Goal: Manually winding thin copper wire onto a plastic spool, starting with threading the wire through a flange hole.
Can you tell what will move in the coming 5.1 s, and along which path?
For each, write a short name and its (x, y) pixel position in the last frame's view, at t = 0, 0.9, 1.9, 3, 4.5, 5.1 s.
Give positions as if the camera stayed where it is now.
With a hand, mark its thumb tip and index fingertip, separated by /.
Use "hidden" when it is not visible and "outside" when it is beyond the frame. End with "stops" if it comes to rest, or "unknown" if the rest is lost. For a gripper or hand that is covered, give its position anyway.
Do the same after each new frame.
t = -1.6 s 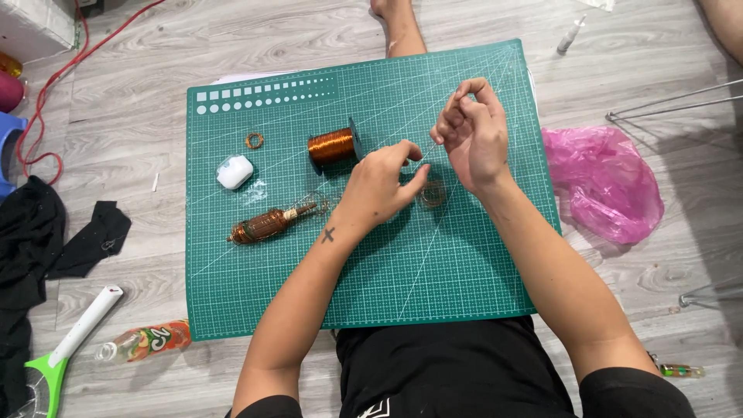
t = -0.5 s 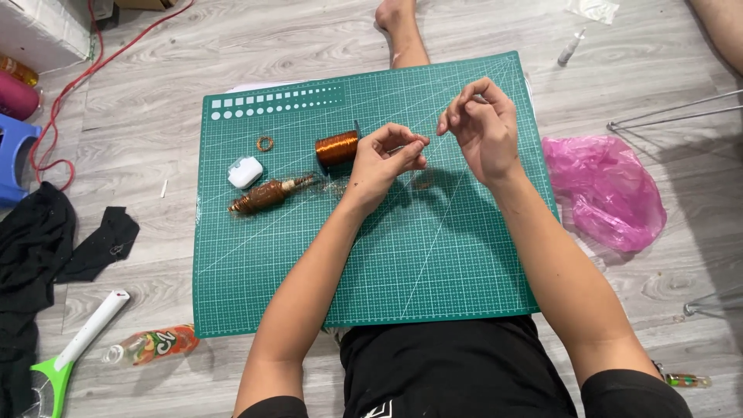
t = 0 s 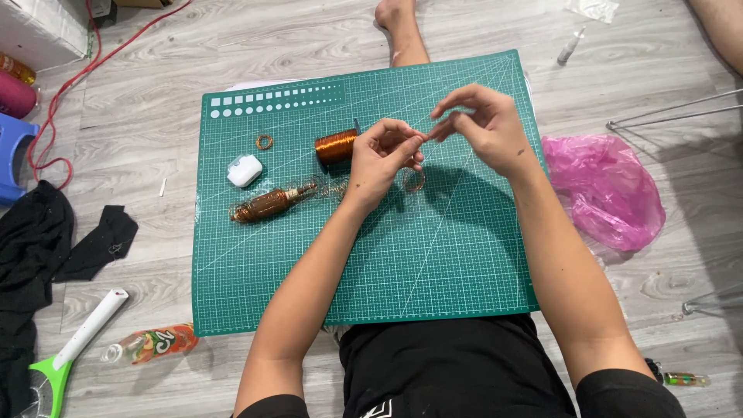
loose coil of thin copper wire: (414, 180) (410, 182) (409, 185) (419, 163) (433, 151) (435, 152)
left hand: (419, 139)/(412, 134) (425, 144)/(423, 131) (420, 143)/(424, 134) (423, 150)/(427, 132) (421, 155)/(432, 142) (417, 163)/(433, 148)
right hand: (456, 116)/(440, 106) (447, 125)/(436, 124) (441, 138)/(437, 126) (448, 113)/(448, 103) (559, 107)/(558, 99) (648, 126)/(641, 119)

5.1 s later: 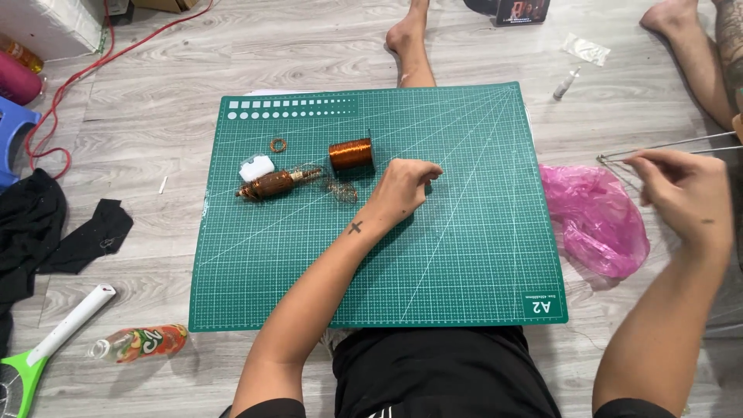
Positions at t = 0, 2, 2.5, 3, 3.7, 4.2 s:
copper-wound motor armature: (274, 183) (353, 213) (457, 113) (470, 120) (478, 111) (478, 111)
loose coil of thin copper wire: (443, 173) hidden hidden hidden (480, 243) (469, 244)
left hand: (427, 181)/(443, 169) (340, 224)/(358, 202) (437, 129)/(455, 114) (468, 107)/(470, 103) (358, 140)/(364, 125) (365, 174)/(361, 130)

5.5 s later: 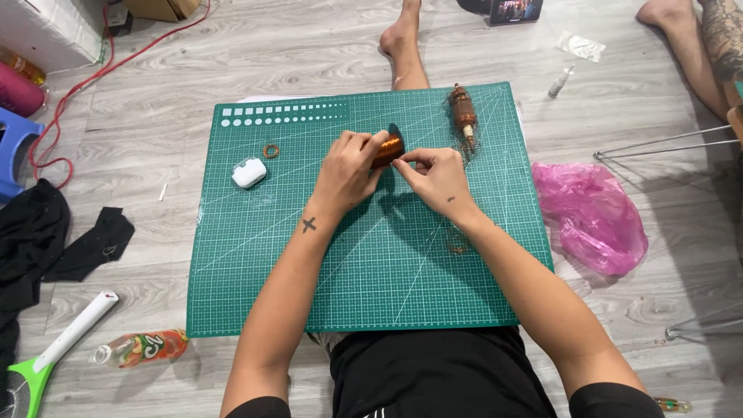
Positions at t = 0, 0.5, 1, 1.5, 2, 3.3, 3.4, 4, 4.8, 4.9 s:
plastic spool of copper wire: (382, 150) (382, 150) (377, 142) (363, 145) (374, 145) (373, 153) (377, 171) (357, 139) (371, 143) (370, 141)
loose coil of thin copper wire: (457, 242) (455, 241) (453, 242) (455, 243) (456, 249) (442, 250) (442, 247) (421, 253) (415, 227) (415, 226)
left hand: (382, 166)/(387, 134) (385, 165)/(393, 142) (383, 159)/(380, 139) (379, 157)/(362, 131) (386, 158)/(379, 130) (388, 169)/(377, 137) (392, 191)/(390, 155) (374, 148)/(356, 125) (372, 161)/(368, 131) (371, 160)/(367, 130)
right hand: (400, 165)/(398, 165) (400, 165)/(396, 166) (397, 164)/(395, 165) (398, 161)/(398, 167) (399, 158)/(398, 168) (408, 162)/(405, 168) (418, 157)/(413, 159) (425, 148)/(419, 147) (432, 148)/(432, 145) (430, 151)/(429, 148)

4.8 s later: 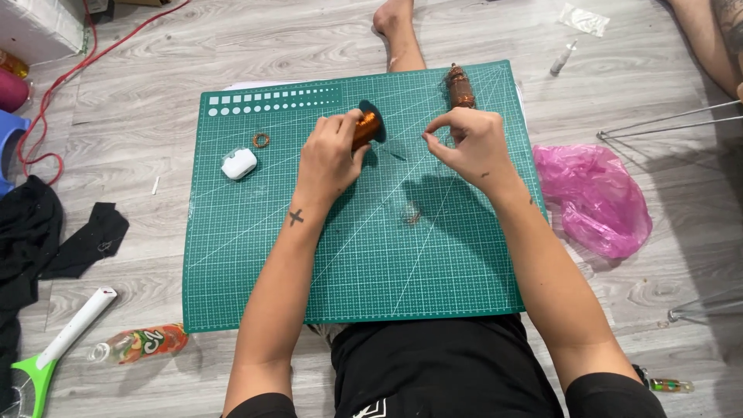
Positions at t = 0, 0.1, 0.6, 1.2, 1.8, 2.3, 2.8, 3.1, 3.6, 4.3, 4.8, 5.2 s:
plastic spool of copper wire: (362, 128) (361, 126) (375, 144) (378, 147) (401, 174) (340, 131) (398, 169) (347, 141) (347, 134) (390, 172) (338, 127) (345, 135)
loose coil of thin copper wire: (411, 215) (410, 214) (394, 208) (387, 205) (397, 219) (407, 233) (421, 214) (429, 204) (444, 207) (452, 184) (433, 200) hidden
left hand: (365, 148)/(360, 115) (364, 146)/(359, 114) (377, 166)/(375, 130) (380, 164)/(377, 138) (412, 189)/(410, 161) (362, 141)/(341, 115) (400, 180)/(403, 158) (371, 154)/(353, 122) (359, 148)/(348, 119) (396, 190)/(400, 155) (365, 141)/(343, 102) (364, 147)/(352, 113)
right hand: (426, 132)/(427, 128) (425, 135)/(423, 132) (407, 131)/(409, 129) (412, 122)/(411, 120) (429, 119)/(421, 118) (390, 169)/(382, 177) (408, 116)/(398, 124) (388, 155)/(382, 165) (390, 161)/(382, 170) (414, 134)/(403, 141) (394, 157)/(386, 171) (391, 165)/(384, 175)

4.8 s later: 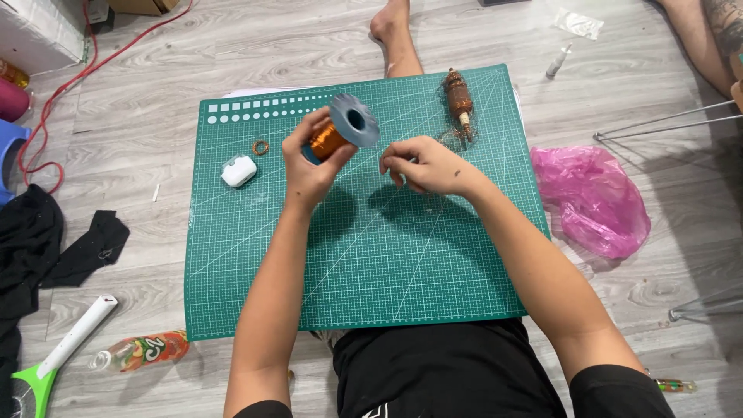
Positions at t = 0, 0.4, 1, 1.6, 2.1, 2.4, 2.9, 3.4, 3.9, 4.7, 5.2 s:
plastic spool of copper wire: (336, 132) (343, 140) (384, 175) (373, 165) (338, 132) (358, 149) (366, 154) stops
left hand: (362, 146)/(340, 108) (362, 152)/(350, 118) (386, 193)/(394, 158) (392, 186)/(388, 143) (357, 141)/(339, 111) (367, 165)/(360, 131) (374, 171)/(371, 137) (376, 168)/(372, 133) stops
right hand: (391, 161)/(384, 175) (389, 169)/(382, 179) (403, 144)/(394, 144) (399, 152)/(394, 166) (390, 165)/(385, 178) (398, 137)/(392, 141) (400, 126)/(393, 130) (396, 132)/(392, 138) (398, 138)/(395, 142) (400, 142)/(394, 145) (394, 148)/(389, 151)

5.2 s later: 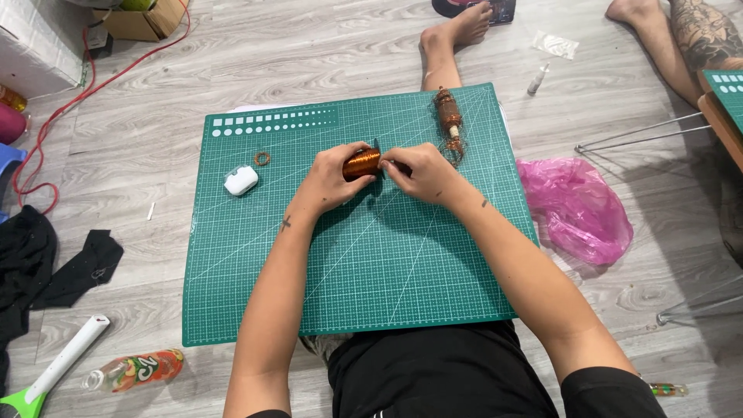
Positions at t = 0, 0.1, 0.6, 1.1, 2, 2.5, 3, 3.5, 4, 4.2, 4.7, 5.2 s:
plastic spool of copper wire: (361, 164) (361, 163) (361, 164) (382, 191) (345, 151) (313, 135) (299, 128) (310, 131) (321, 137) (325, 139) (330, 141) (334, 142)
loose coil of thin copper wire: hidden hidden hidden hidden hidden hidden hidden hidden hidden (376, 196) (375, 185) (378, 174)
left hand: (370, 178)/(367, 145) (371, 179)/(367, 146) (372, 180)/(368, 146) (389, 210)/(392, 175) (359, 170)/(356, 141) (328, 141)/(326, 134) (303, 131)/(308, 126) (313, 133)/(319, 129) (316, 135)/(329, 130) (316, 134)/(326, 134) (321, 132)/(339, 130) (323, 134)/(342, 130)
right hand: (387, 160)/(382, 164) (385, 161)/(381, 166) (382, 158)/(372, 159) (396, 143)/(390, 145) (383, 169)/(384, 176) (377, 160)/(367, 150) (381, 160)/(373, 153) (374, 169)/(370, 148) (371, 169)/(360, 167) (369, 177)/(365, 176) (373, 155)/(368, 154) (374, 151)/(373, 151)

